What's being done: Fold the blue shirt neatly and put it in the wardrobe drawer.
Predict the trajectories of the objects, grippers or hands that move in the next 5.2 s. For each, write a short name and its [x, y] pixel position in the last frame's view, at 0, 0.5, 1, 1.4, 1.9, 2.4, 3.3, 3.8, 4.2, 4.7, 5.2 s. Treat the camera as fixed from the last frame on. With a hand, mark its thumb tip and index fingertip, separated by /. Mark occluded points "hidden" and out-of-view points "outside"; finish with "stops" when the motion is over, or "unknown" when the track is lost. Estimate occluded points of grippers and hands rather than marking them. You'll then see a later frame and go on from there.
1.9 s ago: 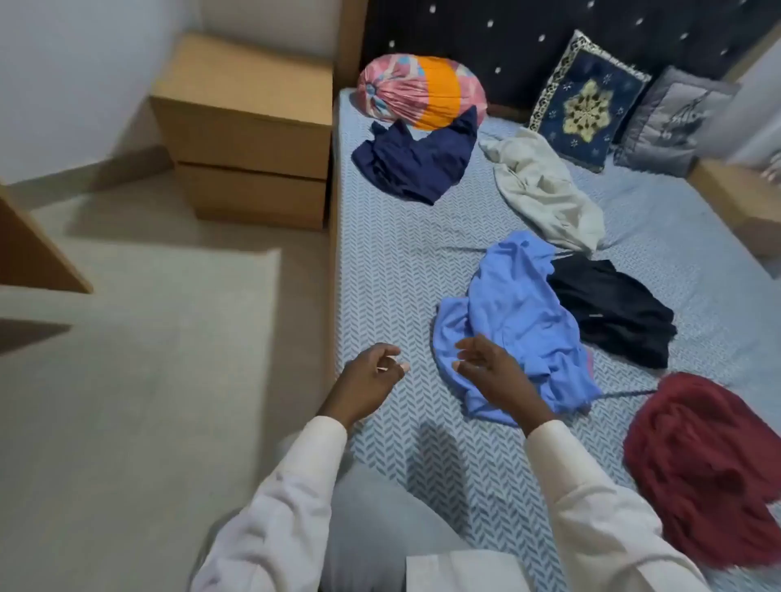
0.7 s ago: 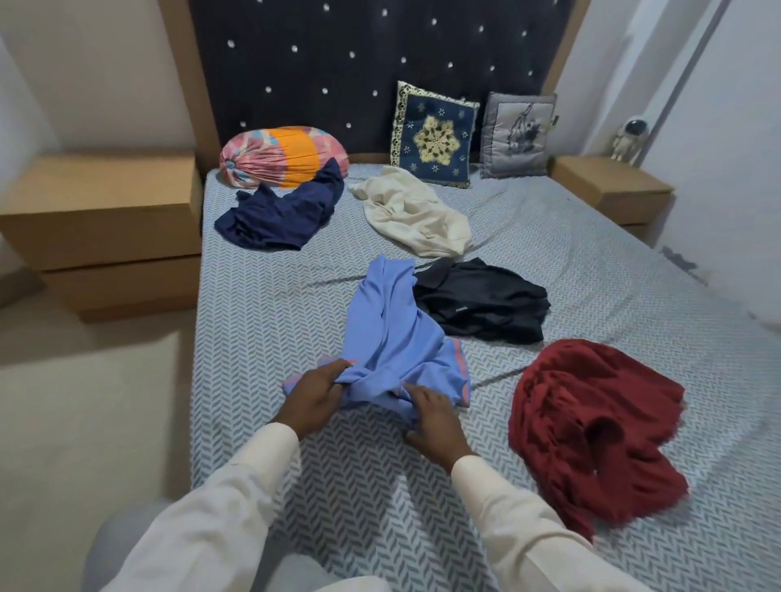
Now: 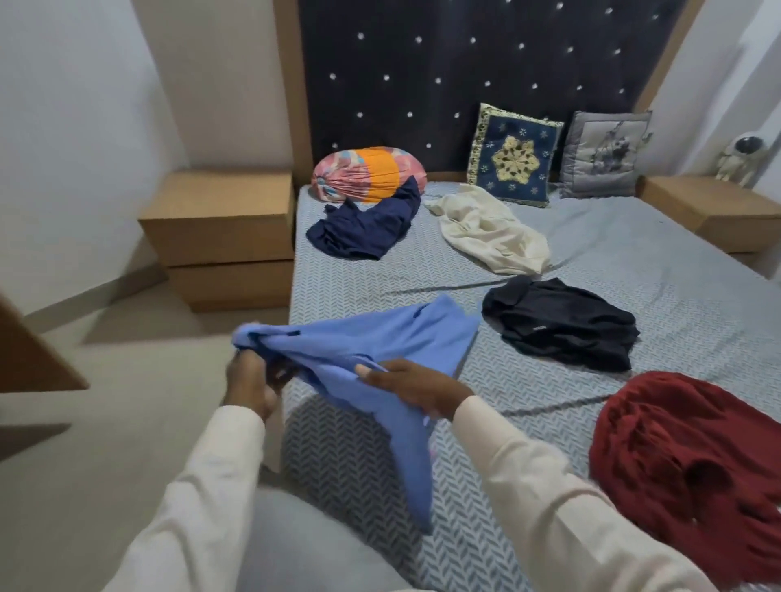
light blue polo shirt: [372, 354] [417, 326] [426, 373] [450, 396] [455, 392] [460, 391] [441, 387] [433, 380] [404, 355] [408, 383] [414, 387]
black garment: [561, 322] [561, 322] [561, 322] [561, 322] [561, 322] [592, 301] [599, 323] stops
left hand: [268, 333]/[283, 335] [400, 241]/[406, 211] [350, 428]/[354, 407] [418, 425]/[402, 434] [432, 411]/[415, 355] [435, 378]/[405, 357] [417, 493]/[409, 456] [376, 439]/[378, 424] [306, 346]/[311, 335] [321, 426]/[326, 416] [302, 435]/[285, 409]
right hand: [357, 371]/[365, 394] [465, 326]/[459, 313] [469, 428]/[488, 401] [545, 447]/[553, 450] [492, 332]/[495, 325] [554, 301]/[568, 321] [465, 498]/[456, 452] [430, 418]/[443, 418] [513, 336]/[503, 323] [420, 429]/[413, 387] [336, 424]/[335, 422]

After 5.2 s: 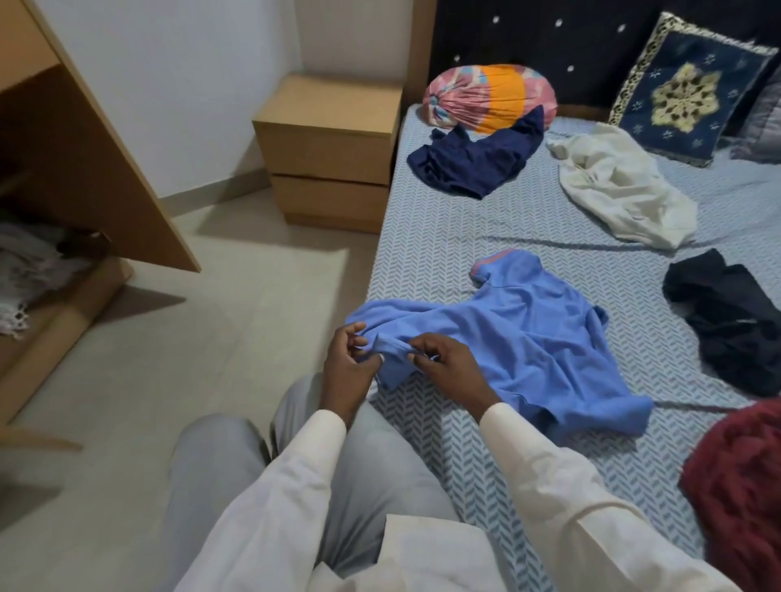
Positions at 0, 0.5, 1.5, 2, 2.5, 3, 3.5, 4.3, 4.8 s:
light blue polo shirt: [506, 342] [510, 342] [499, 352] [534, 193] [601, 85] [522, 249] [519, 277] [518, 302] [522, 304]
left hand: [378, 358]/[367, 330] [385, 348]/[382, 329] [374, 371]/[369, 362] [452, 69]/[457, 69] [425, 79]/[427, 81] [378, 332]/[384, 315] [362, 378]/[378, 360] [441, 358]/[443, 330] [466, 353]/[452, 331]
right hand: [413, 357]/[412, 355] [412, 355]/[405, 351] [601, 419]/[605, 425] [677, 159]/[660, 153] [726, 124]/[714, 113] [595, 326]/[597, 317] [644, 350]/[636, 337] [639, 396]/[651, 406] [678, 380]/[671, 396]

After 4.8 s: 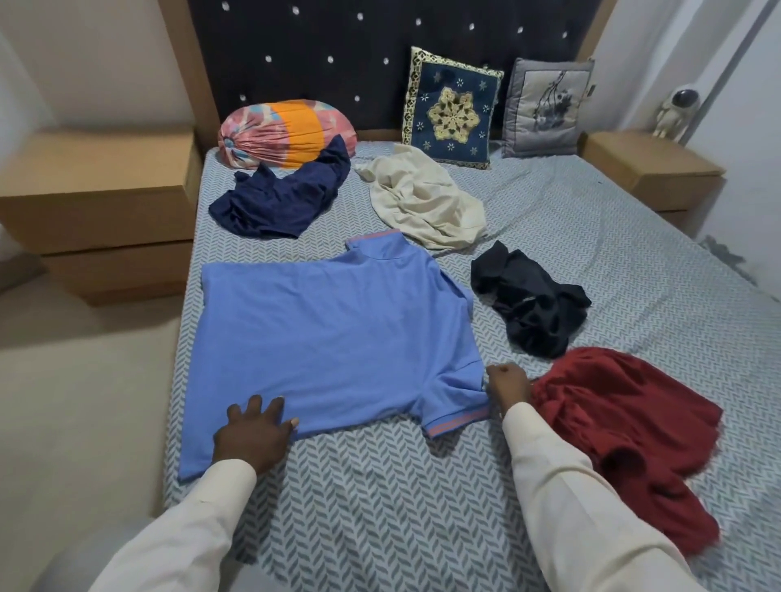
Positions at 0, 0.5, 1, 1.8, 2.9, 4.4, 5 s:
light blue polo shirt: [342, 344] [346, 347] [346, 352] [337, 345] [335, 338] [343, 337] [339, 319]
left hand: [293, 418]/[278, 396] [316, 376]/[303, 331] [317, 375]/[307, 307] [245, 299]/[226, 281] [269, 413]/[253, 366] [217, 447]/[225, 436] [204, 388]/[203, 390]
right hand: [491, 370]/[490, 386] [491, 329]/[489, 329] [467, 282]/[470, 300] [351, 293]/[353, 256] [332, 392]/[362, 353] [437, 404]/[426, 391] [410, 341]/[407, 341]

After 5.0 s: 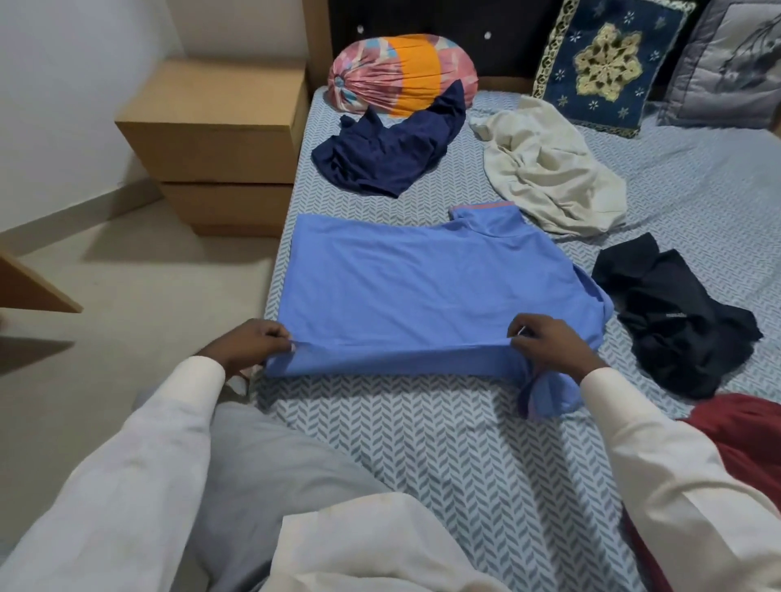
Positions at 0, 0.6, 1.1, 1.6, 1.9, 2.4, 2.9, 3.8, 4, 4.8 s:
light blue polo shirt: [433, 299] [432, 288] [419, 291] [428, 294] [427, 292] [427, 286] [406, 295] [432, 296] [432, 298] [441, 296]
left hand: [289, 349]/[289, 351] [311, 304]/[297, 279] [442, 356]/[435, 318] [401, 325]/[392, 311] [366, 300]/[351, 299] [352, 274]/[348, 268] [310, 224]/[315, 214] [292, 284]/[296, 267] [318, 311]/[312, 291] [280, 316]/[279, 326]
right hand: [515, 343]/[513, 343] [486, 305]/[511, 290] [560, 253]/[570, 242] [594, 336]/[600, 341] [490, 303]/[480, 292] [475, 262]/[467, 247] [460, 231]/[457, 223] [505, 267]/[505, 253] [533, 315]/[553, 313] [577, 340]/[595, 339]

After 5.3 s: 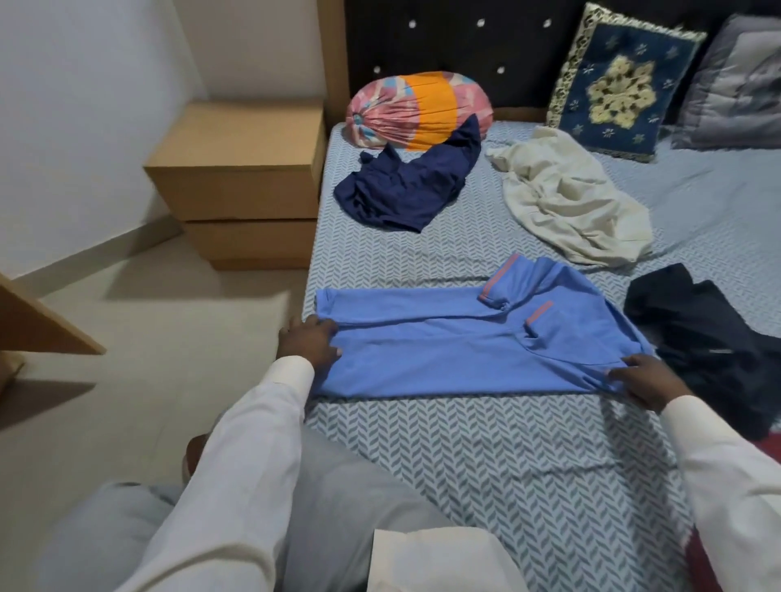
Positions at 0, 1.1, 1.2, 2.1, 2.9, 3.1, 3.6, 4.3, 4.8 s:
light blue polo shirt: [476, 339] [476, 346] [478, 347] [465, 350] [463, 348] [469, 349] [463, 344] [455, 344] [462, 344]
left hand: [339, 352]/[334, 332] [322, 398]/[306, 397] [324, 403]/[307, 402] [356, 376]/[355, 352] [348, 371]/[349, 374] [345, 372]/[347, 373] [368, 365]/[361, 359] [337, 348]/[334, 323] [355, 342]/[342, 315]
right hand: [614, 380]/[624, 378] [631, 387]/[635, 384] [636, 385]/[636, 384] [594, 370]/[602, 358] [619, 360]/[614, 358] [595, 354]/[594, 357] [581, 348]/[587, 345] [596, 339]/[610, 330] [638, 373]/[643, 382]

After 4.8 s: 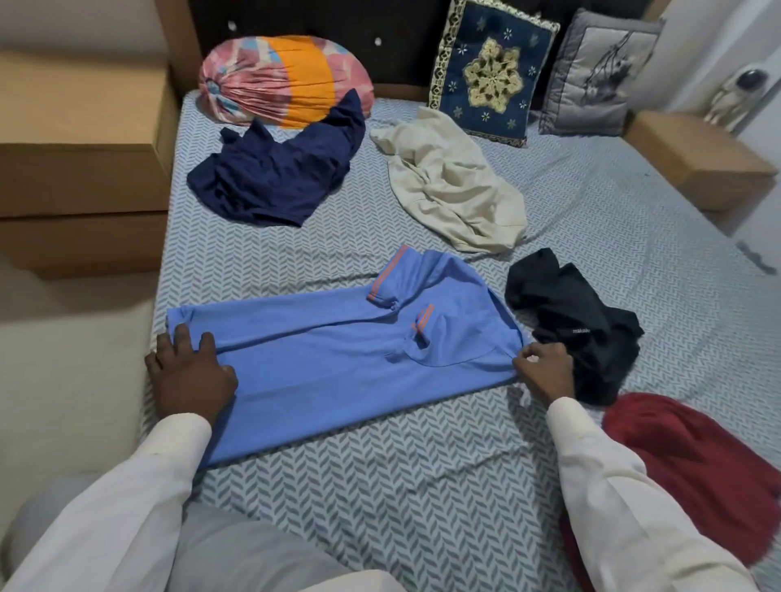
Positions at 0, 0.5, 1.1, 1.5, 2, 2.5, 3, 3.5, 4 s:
left hand: [222, 371]/[203, 339] [208, 372]/[212, 351] [189, 310]/[178, 308] [184, 295]/[175, 303] [135, 307]/[140, 297] [188, 373]/[190, 364] [206, 353]/[195, 325] [318, 377]/[306, 336] [318, 380]/[304, 336]
right hand: [516, 362]/[521, 369] [467, 344]/[470, 341] [347, 324]/[344, 308] [341, 325]/[325, 275] [337, 328]/[321, 284] [391, 318]/[375, 307] [363, 335]/[374, 327] [383, 302]/[411, 275] [456, 294]/[454, 289]

